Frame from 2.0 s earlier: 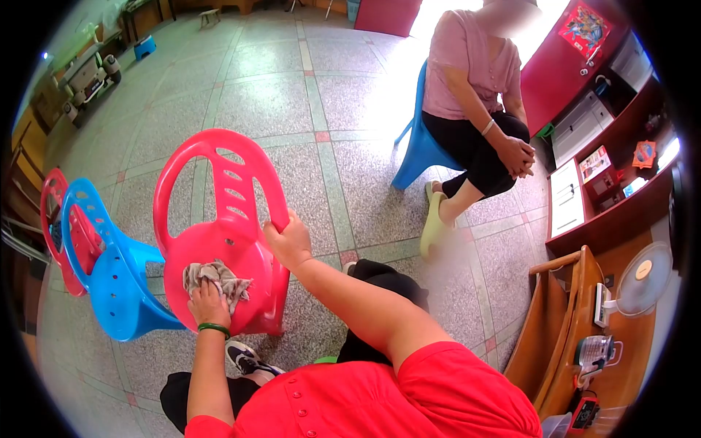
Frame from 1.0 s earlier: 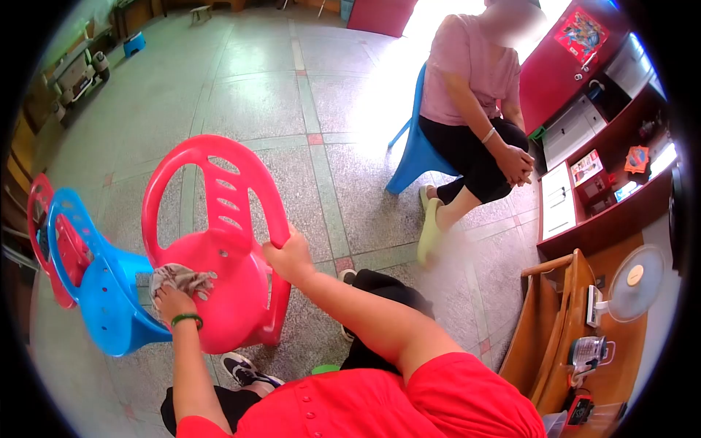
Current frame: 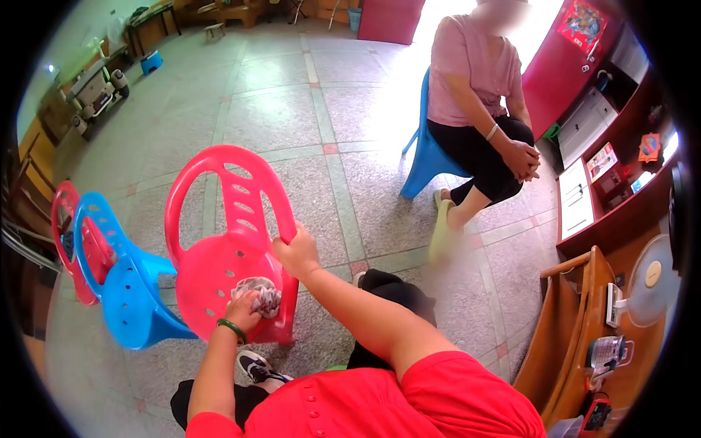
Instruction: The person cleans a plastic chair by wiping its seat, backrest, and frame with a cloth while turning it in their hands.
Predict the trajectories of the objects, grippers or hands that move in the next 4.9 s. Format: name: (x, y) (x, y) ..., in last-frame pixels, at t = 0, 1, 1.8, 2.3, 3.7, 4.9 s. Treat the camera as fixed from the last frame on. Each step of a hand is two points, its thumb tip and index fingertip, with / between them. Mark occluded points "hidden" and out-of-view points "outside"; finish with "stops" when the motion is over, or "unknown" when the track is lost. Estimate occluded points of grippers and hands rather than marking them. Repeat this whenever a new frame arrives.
grey checked cloth: (257, 296) (188, 300) (251, 325) (251, 325) (270, 261) (276, 274)
left hand: (256, 312)/(257, 291) (188, 312)/(185, 294) (254, 341)/(250, 320) (258, 343)/(251, 323) (275, 276)/(274, 267) (292, 289)/(279, 275)
right hand: (277, 237)/(284, 227) (277, 237)/(284, 229) (277, 235)/(283, 225) (276, 235)/(282, 225) (277, 222)/(280, 234) (278, 223)/(279, 232)

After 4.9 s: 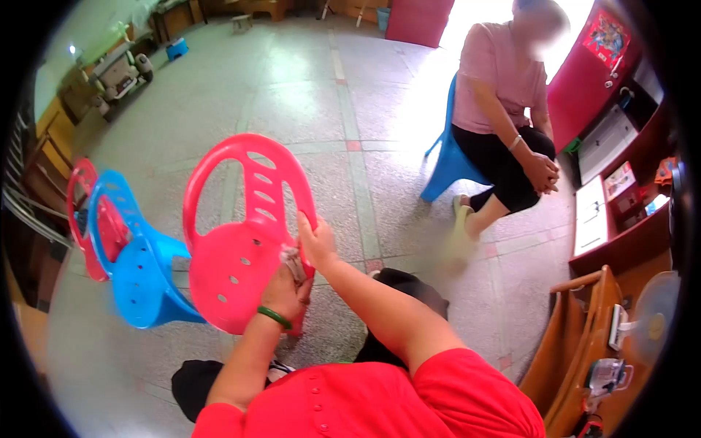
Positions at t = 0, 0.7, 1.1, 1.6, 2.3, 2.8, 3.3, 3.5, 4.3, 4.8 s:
grey checked cloth: (292, 265) (248, 282) stops
left hand: (307, 281)/(295, 266) (253, 315)/(238, 303) (258, 318)/(240, 302) (266, 306)/(255, 279) (258, 321)/(239, 301) (259, 314)/(248, 276) (258, 316)/(242, 300) (256, 314)/(243, 297) (259, 318)/(241, 305) (260, 319)/(242, 306)
right hand: (300, 215)/(300, 224) (445, 189)/(424, 191) (465, 193)/(452, 187) (494, 194)/(479, 173) (487, 191)/(469, 170) (479, 189)/(463, 171) (473, 189)/(456, 172) (471, 189)/(454, 171) (467, 188)/(448, 172) (467, 188)/(448, 172)

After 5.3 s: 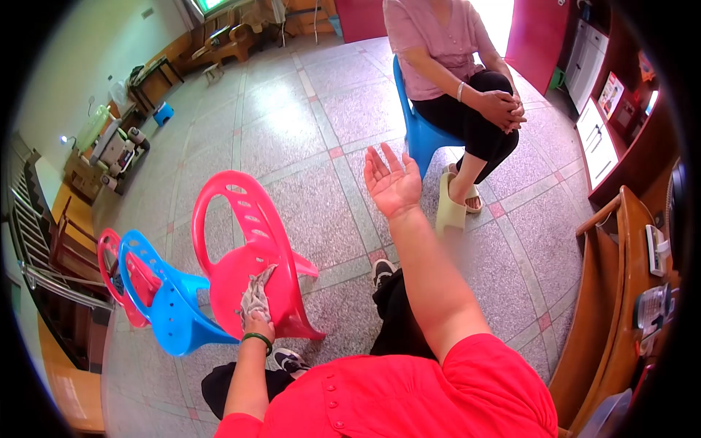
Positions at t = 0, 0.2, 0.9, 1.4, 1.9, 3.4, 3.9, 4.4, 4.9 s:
red plastic chair: (250, 255) (247, 256) (250, 256) (249, 262) (243, 270) (233, 248) (236, 248) (251, 252) (240, 247)
grey checked cloth: (256, 295) (256, 295) (254, 296) (255, 296) (264, 315) (255, 175) (197, 210) (211, 282) (218, 198)
left hand: (272, 324)/(255, 316) (272, 323)/(256, 312) (272, 314)/(257, 300) (265, 297)/(262, 283) (265, 310)/(266, 303) (260, 182)/(257, 173) (194, 210)/(187, 205) (201, 283)/(200, 285) (211, 195)/(210, 187)
right hand: (406, 152)/(383, 145) (409, 147)/(389, 135) (371, 161)/(352, 161) (346, 164)/(332, 166) (280, 197)/(284, 204) (291, 210)/(280, 229) (288, 209)/(276, 231) (287, 209)/(276, 232) (286, 219)/(280, 234)

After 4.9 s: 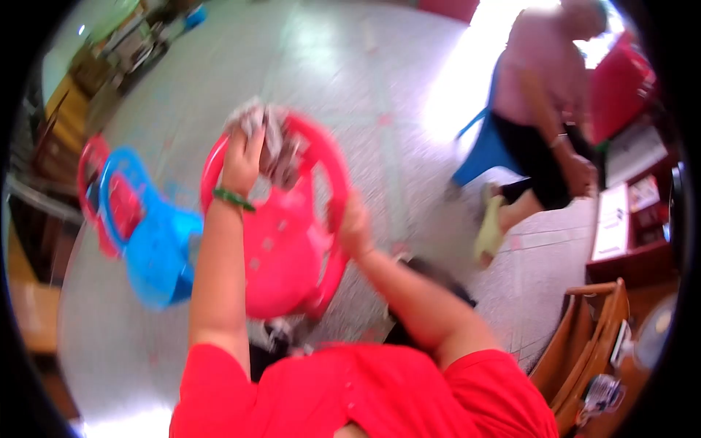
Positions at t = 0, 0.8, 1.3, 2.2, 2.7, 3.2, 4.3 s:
grey checked cloth: (268, 140) (274, 248) (286, 236) (309, 203) stops
left hand: (261, 135)/(260, 121) (261, 223)/(270, 212) (259, 217)/(276, 203) (327, 223)/(302, 195) stops
right hand: (350, 196)/(333, 209) (341, 198)/(328, 203) (350, 207)/(345, 214) (365, 214)/(359, 214) (362, 211)/(361, 210) (358, 212)/(356, 210) (360, 217)/(359, 217)

